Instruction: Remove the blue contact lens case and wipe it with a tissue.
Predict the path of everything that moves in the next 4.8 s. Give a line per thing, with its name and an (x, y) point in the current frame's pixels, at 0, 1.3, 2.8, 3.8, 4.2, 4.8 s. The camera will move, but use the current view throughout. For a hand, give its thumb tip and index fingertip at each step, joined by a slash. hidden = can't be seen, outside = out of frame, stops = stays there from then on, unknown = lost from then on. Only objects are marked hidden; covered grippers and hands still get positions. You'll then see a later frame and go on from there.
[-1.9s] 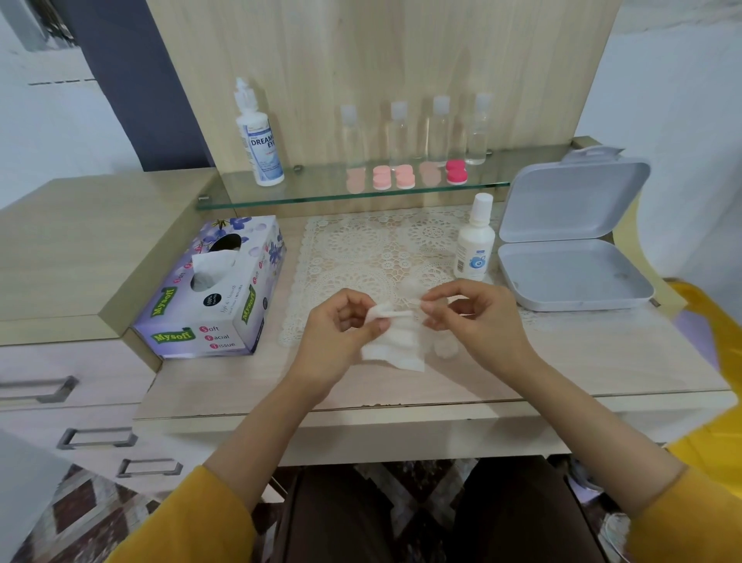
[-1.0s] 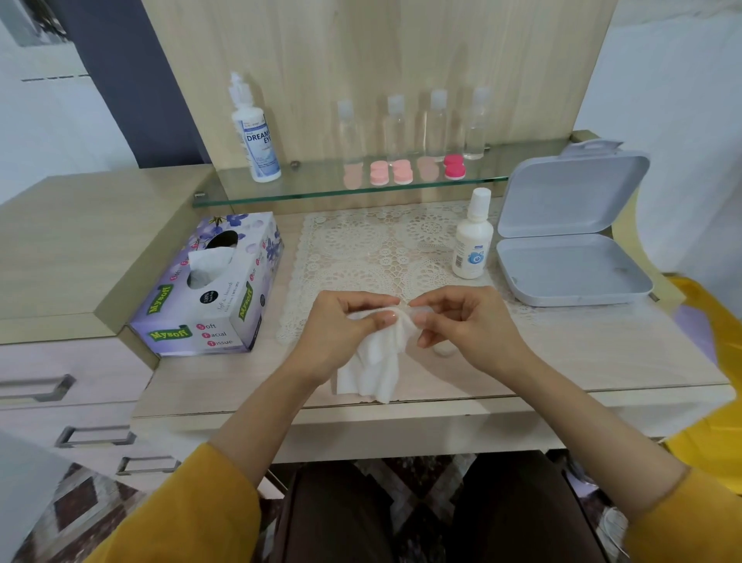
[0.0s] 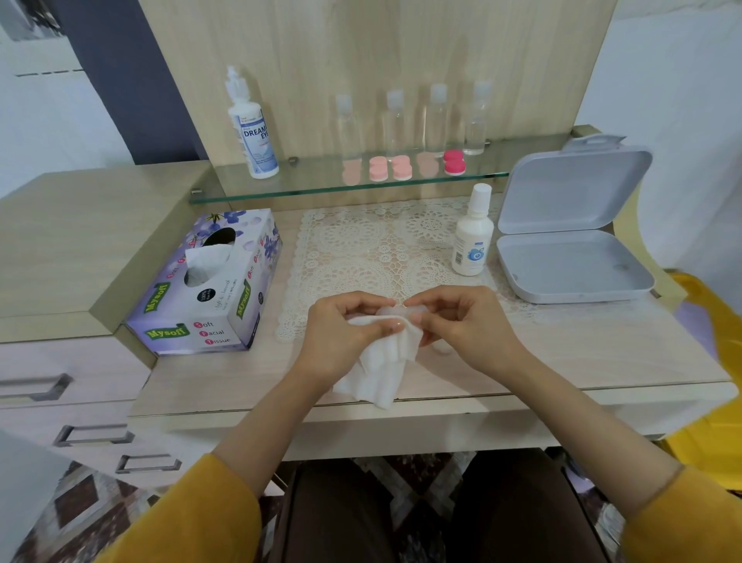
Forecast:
white tissue: (380, 360) (435, 341) (443, 340) (449, 308) (281, 400) (149, 555)
left hand: (403, 321)/(397, 297) (398, 314)/(398, 295) (392, 298)/(398, 313) (385, 316)/(385, 297) (228, 435)/(236, 417) outside
right hand: (412, 314)/(406, 306) (406, 315)/(418, 304) (419, 316)/(414, 284) (446, 285)/(445, 297) (276, 365)/(280, 393) (154, 528)/(161, 545)

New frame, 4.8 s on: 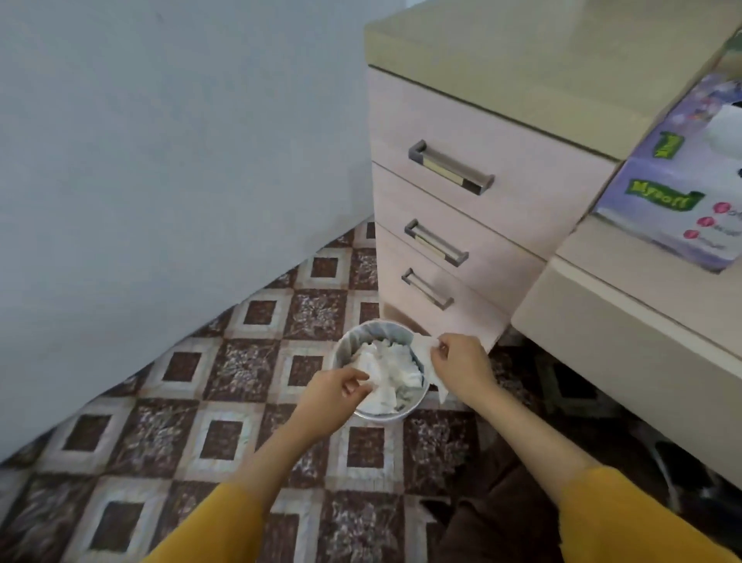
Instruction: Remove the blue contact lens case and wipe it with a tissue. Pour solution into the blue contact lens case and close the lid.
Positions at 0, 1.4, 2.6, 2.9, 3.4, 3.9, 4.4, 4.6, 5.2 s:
left hand: (371, 381)/(368, 374) (487, 383)/(484, 365) outside outside outside outside outside outside outside
right hand: (436, 343)/(446, 362) (538, 369)/(530, 339) outside outside outside outside outside outside outside

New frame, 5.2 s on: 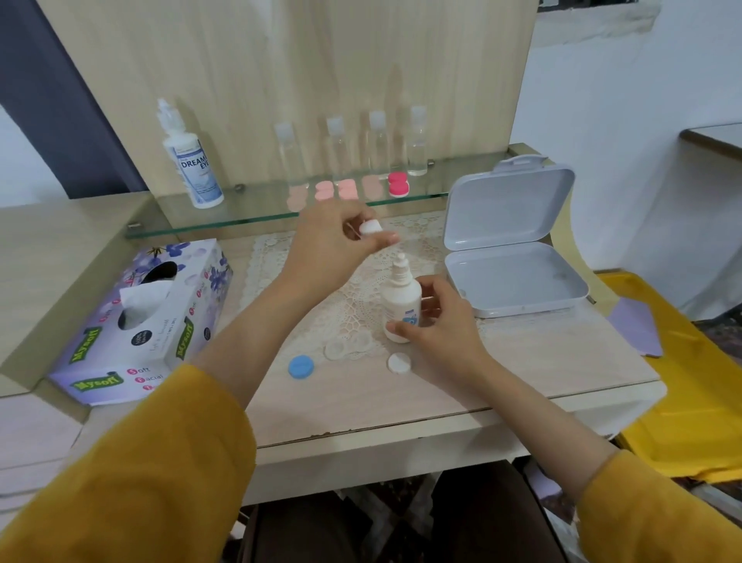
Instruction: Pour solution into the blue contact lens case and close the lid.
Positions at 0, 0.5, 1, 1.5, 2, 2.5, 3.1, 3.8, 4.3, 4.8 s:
small white solution bottle: (401, 309) (408, 301) (395, 314) (387, 307) (384, 307) (385, 308) (415, 304) (409, 305) (408, 306) (412, 312)
white bottle cap: (371, 230) (273, 330) stops
left hand: (400, 233)/(381, 232) (291, 334)/(280, 315) (345, 358)/(337, 334) (344, 359)/(338, 336) stops
right hand: (385, 325)/(404, 290) (391, 322)/(397, 283) (406, 335)/(380, 301) (406, 317)/(368, 293) (398, 315)/(362, 294) (398, 317)/(364, 294) (428, 318)/(395, 288) (424, 317)/(390, 294) (425, 319)/(391, 295) (414, 320)/(387, 288)

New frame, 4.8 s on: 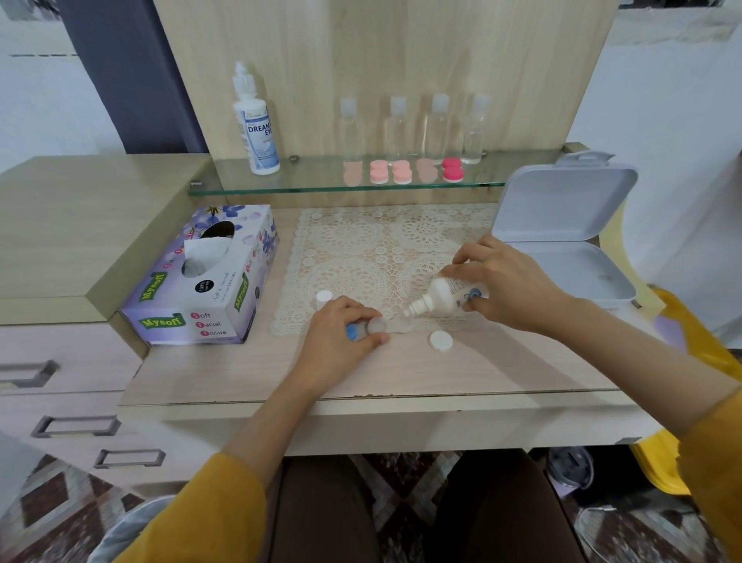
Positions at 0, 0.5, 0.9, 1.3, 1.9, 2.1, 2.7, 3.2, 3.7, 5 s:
small white solution bottle: (451, 297) (467, 288) (469, 296) (460, 297) (460, 298) (460, 298) (461, 298) (460, 298) (460, 298) (303, 140)
white bottle cap: (323, 298) (325, 300) (326, 302) (446, 233) (472, 251) (473, 248) (470, 248) (473, 248) (471, 250) (297, 86)
left hand: (388, 331)/(383, 313) (391, 318)/(375, 298) (337, 302)/(335, 276) (454, 248)/(455, 218) (467, 263)/(503, 227) (490, 254)/(480, 233) (479, 266)/(489, 231) (490, 256)/(483, 235) (480, 260)/(482, 240) (249, 249)/(248, 228)
right hand: (459, 302)/(436, 268) (456, 299)/(466, 266) (458, 308)/(480, 264) (445, 312)/(466, 264) (444, 312)/(466, 264) (445, 311)/(467, 262) (444, 310)/(464, 262) (445, 310)/(467, 261) (440, 309)/(463, 264) (292, 146)/(311, 115)

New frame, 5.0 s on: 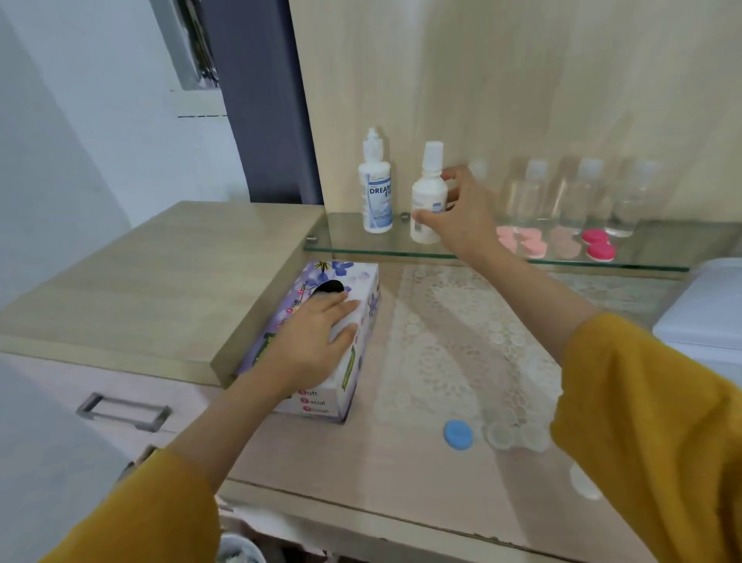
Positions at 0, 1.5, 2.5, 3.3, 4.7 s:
blue lens case lid: (458, 434) (458, 434) (500, 440) stops
left hand: (359, 321)/(357, 293) (447, 423)/(460, 393) (514, 446)/(497, 423) (517, 454)/(496, 419) (516, 452)/(506, 418)
right hand: (413, 213)/(436, 181) (522, 431)/(522, 393) (513, 446)/(510, 422) (514, 448)/(510, 422) (529, 457)/(530, 421)

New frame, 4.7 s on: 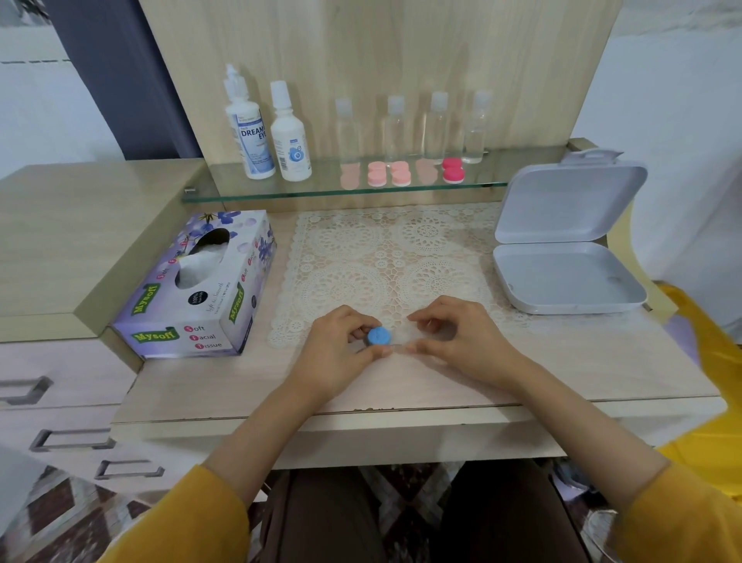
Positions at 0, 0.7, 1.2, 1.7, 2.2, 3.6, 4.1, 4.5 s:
clear contact lens case base: (392, 338) (393, 339) (392, 339) (392, 339) (395, 341) (394, 343) (456, 223) (487, 152)
blue lens case lid: (378, 335) (380, 337) (380, 337) (380, 337) (382, 339) (381, 340) (444, 212) (479, 142)
white lens case lid: hidden (428, 332) (404, 333) (404, 335) (405, 338) (405, 341) (467, 227) (494, 156)
left hand: (392, 345)/(385, 321) (384, 346)/(385, 319) (385, 344)/(385, 321) (383, 345)/(384, 324) (384, 346)/(385, 324) (386, 348)/(385, 322) (392, 296)/(384, 269) (396, 289)/(390, 262)
right hand: (400, 346)/(402, 320) (427, 334)/(418, 319) (406, 328)/(386, 317) (404, 337)/(387, 322) (402, 347)/(399, 333) (409, 344)/(393, 333) (464, 231)/(463, 225) (488, 152)/(494, 149)

